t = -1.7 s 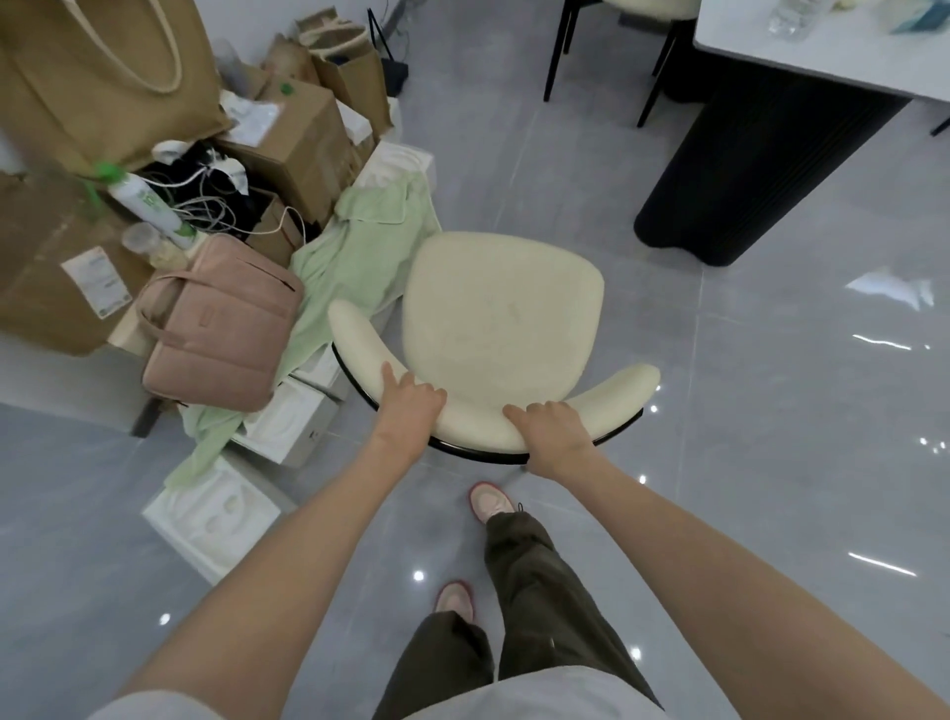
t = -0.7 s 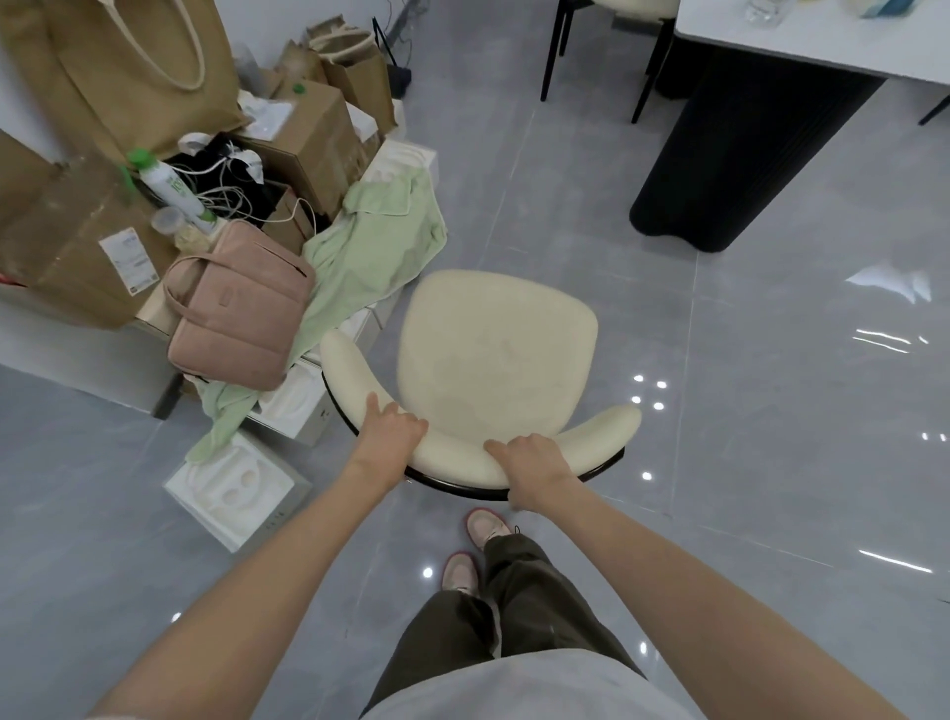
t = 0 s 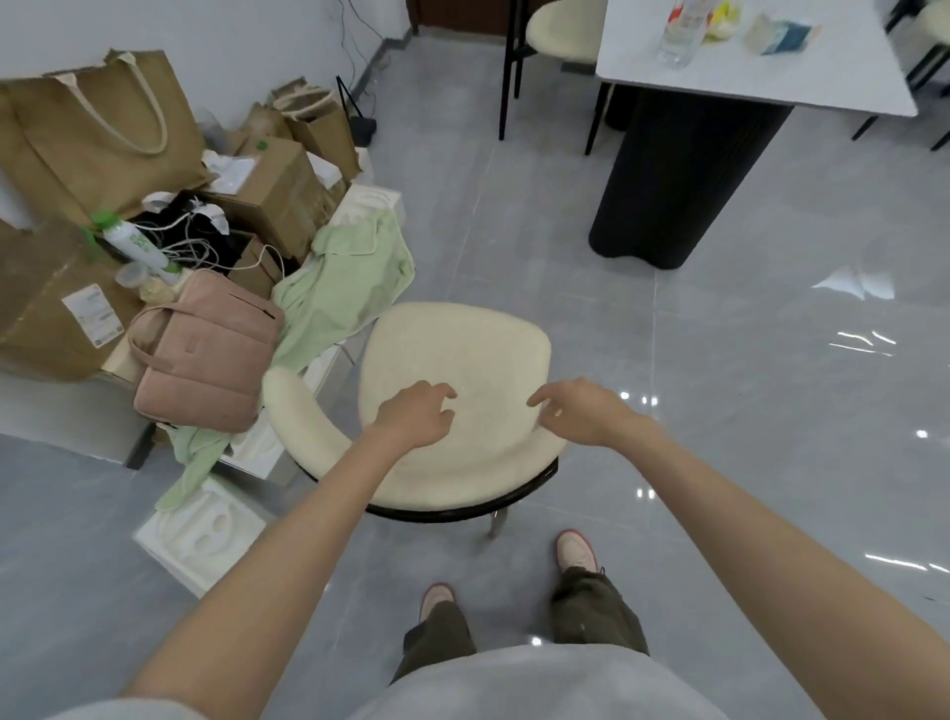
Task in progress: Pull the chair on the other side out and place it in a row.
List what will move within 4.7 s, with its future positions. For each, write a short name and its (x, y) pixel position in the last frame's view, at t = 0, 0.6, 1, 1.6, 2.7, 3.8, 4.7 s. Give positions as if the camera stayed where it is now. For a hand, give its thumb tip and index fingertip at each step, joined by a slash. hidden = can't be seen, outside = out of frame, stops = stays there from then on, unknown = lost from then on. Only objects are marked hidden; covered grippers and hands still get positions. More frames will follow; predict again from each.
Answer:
cream chair with black legs: (564, 33) (564, 33) (564, 33) (564, 33) (564, 33) (589, 9) (587, 28)
left hand: (448, 408)/(452, 390) (642, 263)/(634, 248) (638, 161)/(628, 153) (555, 16)/(547, 10) outside outside outside
right hand: (547, 411)/(528, 400) (750, 264)/(722, 255) (721, 159)/(701, 148) (614, 10)/(599, 8) outside outside outside

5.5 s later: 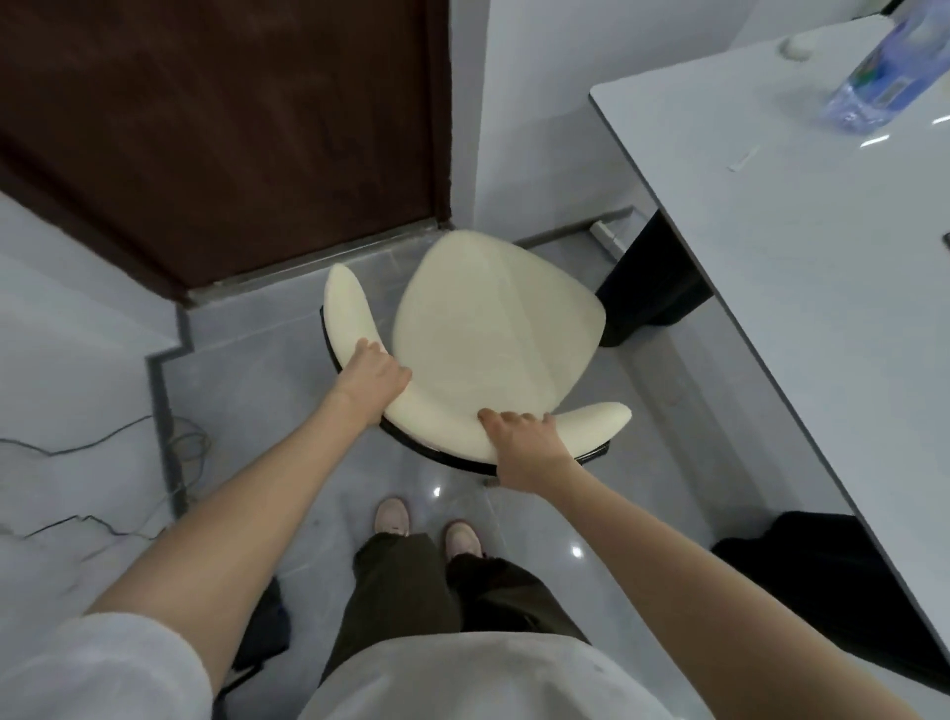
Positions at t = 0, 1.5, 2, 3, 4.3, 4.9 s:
cream chair with black legs: (490, 341) (405, 520) (470, 600) outside outside outside
left hand: (373, 390)/(394, 370) outside outside outside outside outside
right hand: (487, 482)/(487, 418) (606, 703)/(566, 668) outside outside outside outside

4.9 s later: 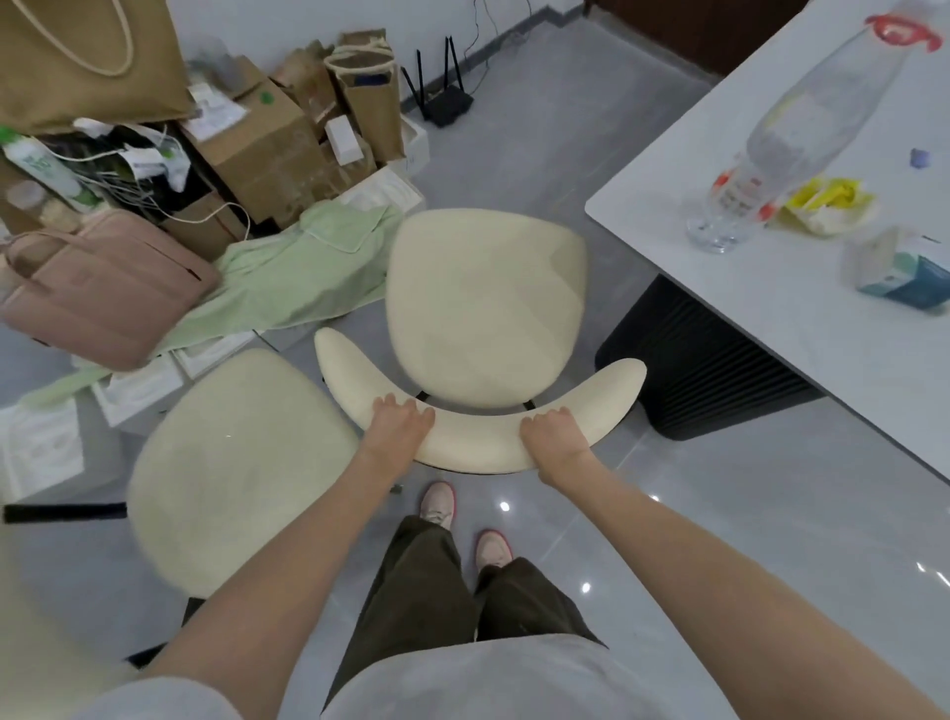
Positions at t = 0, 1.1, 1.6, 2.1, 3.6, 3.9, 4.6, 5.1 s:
cream chair with black legs: (230, 478) (230, 478) (230, 478) (230, 478) (230, 478) (259, 475) (237, 495) (215, 481)
cream chair with black legs: (485, 319) (507, 543) (462, 657) outside outside stops
left hand: (398, 443)/(419, 409) outside/(388, 691) outside outside outside outside outside outside
right hand: (550, 451)/(534, 434) outside outside outside outside outside outside outside

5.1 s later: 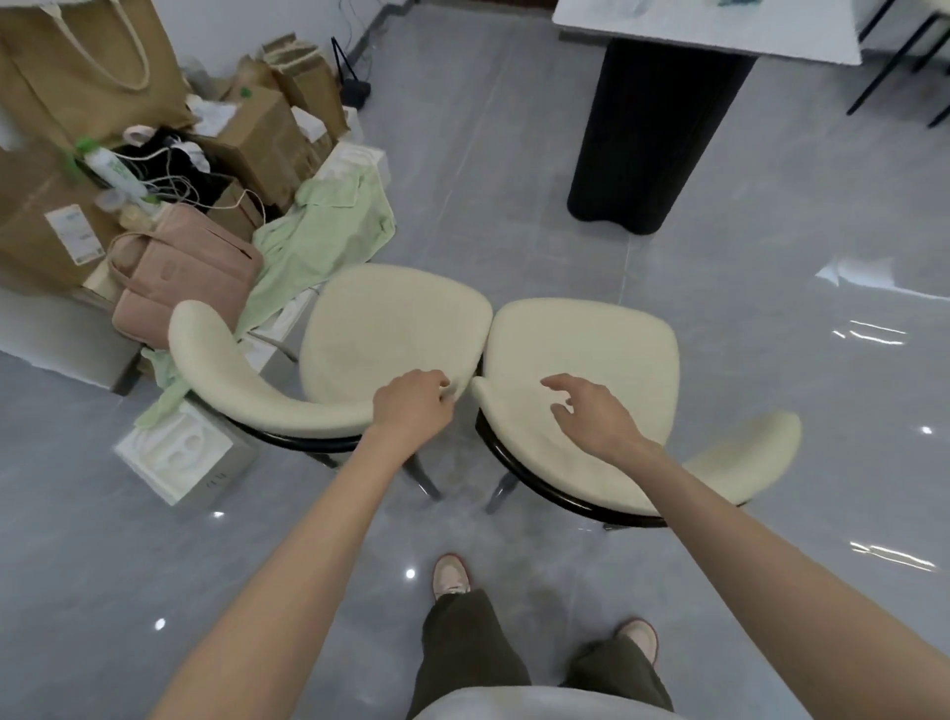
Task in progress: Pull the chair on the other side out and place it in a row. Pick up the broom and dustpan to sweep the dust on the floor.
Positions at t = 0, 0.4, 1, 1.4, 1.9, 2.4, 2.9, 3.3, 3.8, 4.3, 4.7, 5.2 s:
left hand: (448, 391)/(445, 378) (688, 407)/(671, 387) outside outside outside outside outside outside outside outside outside outside
right hand: (559, 405)/(544, 380) (816, 442)/(793, 409) outside outside outside outside outside outside outside outside outside outside

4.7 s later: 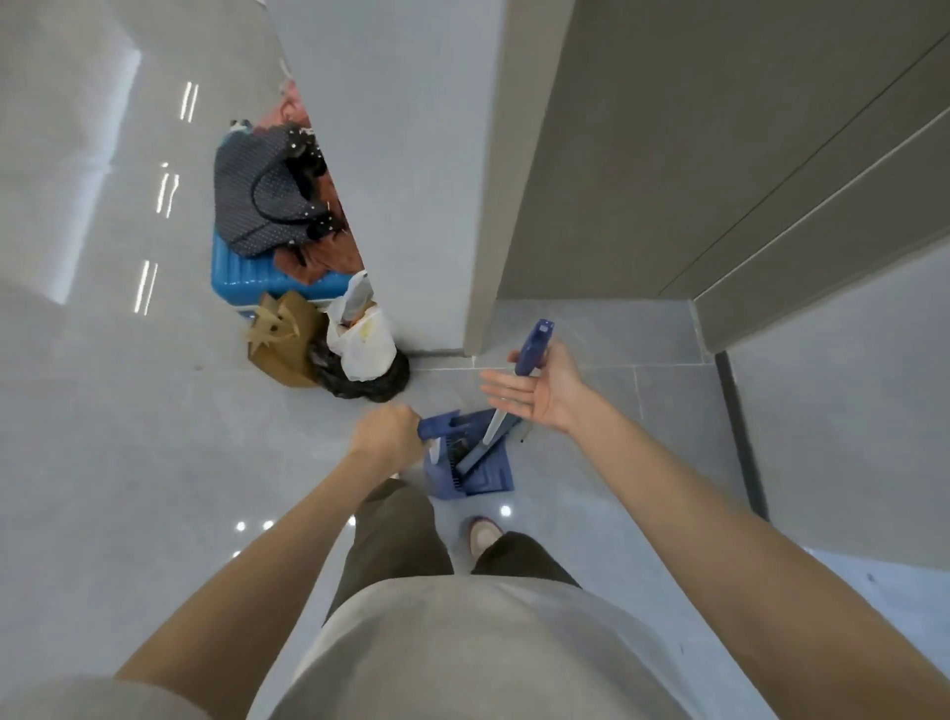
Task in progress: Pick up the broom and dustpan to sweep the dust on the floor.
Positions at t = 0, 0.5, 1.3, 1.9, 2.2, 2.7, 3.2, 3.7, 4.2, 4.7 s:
blue broom with white pole: (500, 416) (459, 470) outside outside outside outside outside outside outside outside
blue long-handled dustpan: (463, 453) (411, 563) outside outside outside outside outside hidden outside outside
left hand: (420, 432)/(404, 437) (362, 592)/(344, 607) outside outside outside outside unknown
right hand: (526, 345)/(506, 363) (410, 549)/(433, 568) outside outside outside outside outside outside outside outside

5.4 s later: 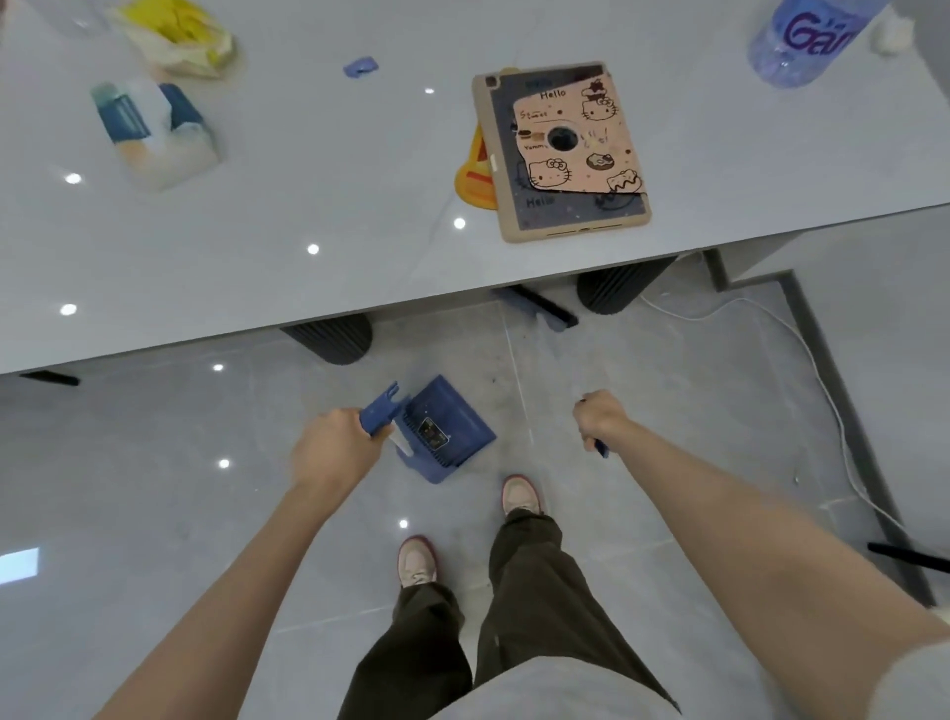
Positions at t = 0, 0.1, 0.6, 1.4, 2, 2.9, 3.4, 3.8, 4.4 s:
blue broom with white pole: (557, 334) (545, 349) (500, 468) (446, 447) (496, 505) (539, 614) (772, 558) outside (917, 636)
blue long-handled dustpan: (436, 430) (439, 438) (421, 464) (357, 483) (361, 527) (462, 543) (615, 523) (781, 524) (806, 575)
left hand: (382, 422)/(365, 441) (381, 420)/(364, 436) (375, 440)/(364, 435) (294, 476)/(286, 485) (315, 504)/(299, 515) (438, 501)/(424, 487) (586, 496)/(553, 499) (739, 496)/(707, 488) (756, 541)/(738, 560)
right hand: (592, 423)/(589, 437) (581, 442)/(576, 450) (580, 505)/(588, 511) (500, 509)/(498, 524) (569, 550)/(568, 570) (621, 665)/(629, 700) (796, 640)/(766, 633) outside/(928, 626) (886, 693)/(897, 710)

